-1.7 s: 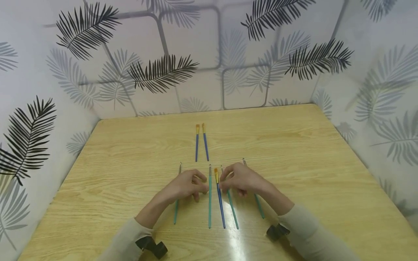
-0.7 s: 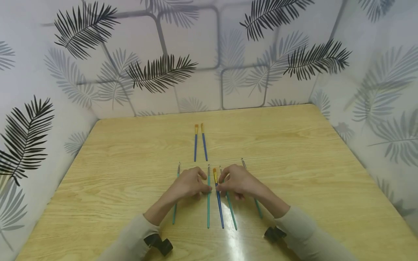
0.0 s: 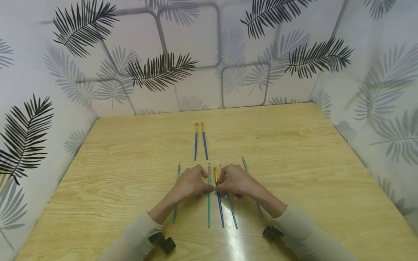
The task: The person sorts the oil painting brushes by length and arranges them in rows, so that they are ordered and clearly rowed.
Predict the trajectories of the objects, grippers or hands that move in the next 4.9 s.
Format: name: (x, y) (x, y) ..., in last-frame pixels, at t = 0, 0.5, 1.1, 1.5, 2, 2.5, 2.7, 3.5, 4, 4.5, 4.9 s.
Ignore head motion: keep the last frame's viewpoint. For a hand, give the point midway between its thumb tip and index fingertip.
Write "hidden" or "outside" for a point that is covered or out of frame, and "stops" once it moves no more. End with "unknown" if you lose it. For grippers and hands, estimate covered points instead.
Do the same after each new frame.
short blue paintbrush: (219, 197) (217, 198) (218, 197) (219, 196) (219, 196) (220, 197) (220, 195) (223, 185) (225, 176) (227, 171) (227, 166)
long teal paintbrush: (209, 195) (208, 195) (208, 194) (210, 193) (206, 192) (207, 193) (207, 193) (204, 192) (201, 191) (199, 191) (196, 192)
left hand: (211, 178) (211, 179) (209, 178) (210, 181) (206, 180) (208, 180) (207, 181) (206, 179) (202, 174) (200, 174) (199, 174)
right hand: (219, 184) (219, 190) (218, 192) (219, 191) (221, 191) (221, 191) (221, 191) (222, 178) (224, 168) (225, 163) (225, 159)

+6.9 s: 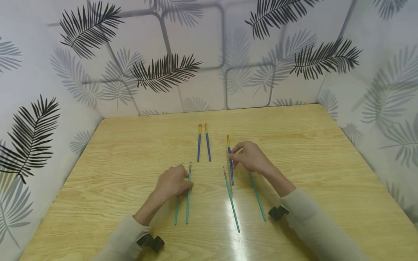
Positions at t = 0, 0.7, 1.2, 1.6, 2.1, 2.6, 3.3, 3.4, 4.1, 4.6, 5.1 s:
short blue paintbrush: (231, 160) (227, 155) (226, 152) (223, 148) (223, 145) (222, 143) (221, 141) (221, 141) (217, 143) stops
left hand: (192, 176) (192, 175) (191, 176) (192, 178) (197, 173) (206, 173) (222, 183) (224, 184) (228, 189) (231, 191) (227, 193)
right hand: (229, 154) (226, 149) (225, 146) (223, 143) (221, 140) (221, 138) (220, 137) (220, 137) (217, 138) (216, 137) (219, 141)

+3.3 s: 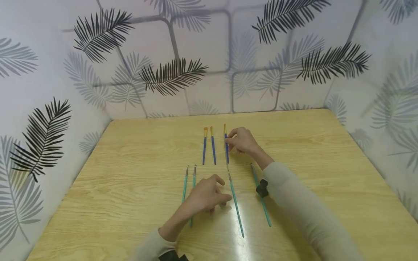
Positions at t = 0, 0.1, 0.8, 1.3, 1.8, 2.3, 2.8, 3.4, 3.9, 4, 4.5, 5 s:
long teal paintbrush: (235, 202) (235, 202) (235, 202) (237, 203) (233, 203) (233, 203) (233, 203) (233, 203) (233, 203) (233, 202) (228, 197) (226, 193)
left hand: (227, 186) (229, 188) (233, 192) (236, 194) (232, 197) (230, 197) (229, 196) (229, 196) (229, 196) (230, 196) (228, 186) (225, 183)
right hand: (226, 140) (225, 140) (222, 141) (222, 140) (224, 144) (224, 144) (223, 144) (225, 141) (231, 138) (232, 138) (234, 139) (236, 141)

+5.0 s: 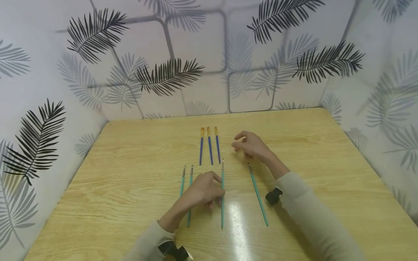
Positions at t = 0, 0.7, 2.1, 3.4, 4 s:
long teal paintbrush: (223, 193) (221, 192) (214, 191) (208, 194) (210, 195)
left hand: (222, 183) (221, 182) (215, 181) (209, 184) (211, 185)
right hand: (233, 141) (241, 147) (252, 162) (253, 181) (254, 185)

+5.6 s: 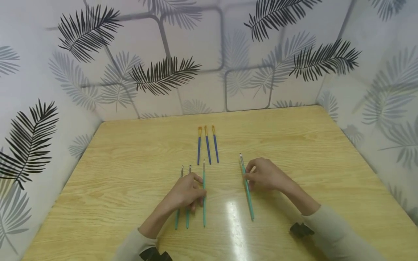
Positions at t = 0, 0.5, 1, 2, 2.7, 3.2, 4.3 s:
long teal paintbrush: (204, 193) (203, 194) (203, 194) (200, 198) stops
long teal paintbrush: (247, 186) (239, 187) (232, 189) (219, 194) (213, 199) (211, 199) (208, 197)
left hand: (206, 183) (205, 184) (204, 184) (202, 186) (201, 188) (201, 191) (199, 193)
right hand: (243, 173) (236, 174) (230, 176) (219, 181) (213, 184) (211, 186) (209, 185)

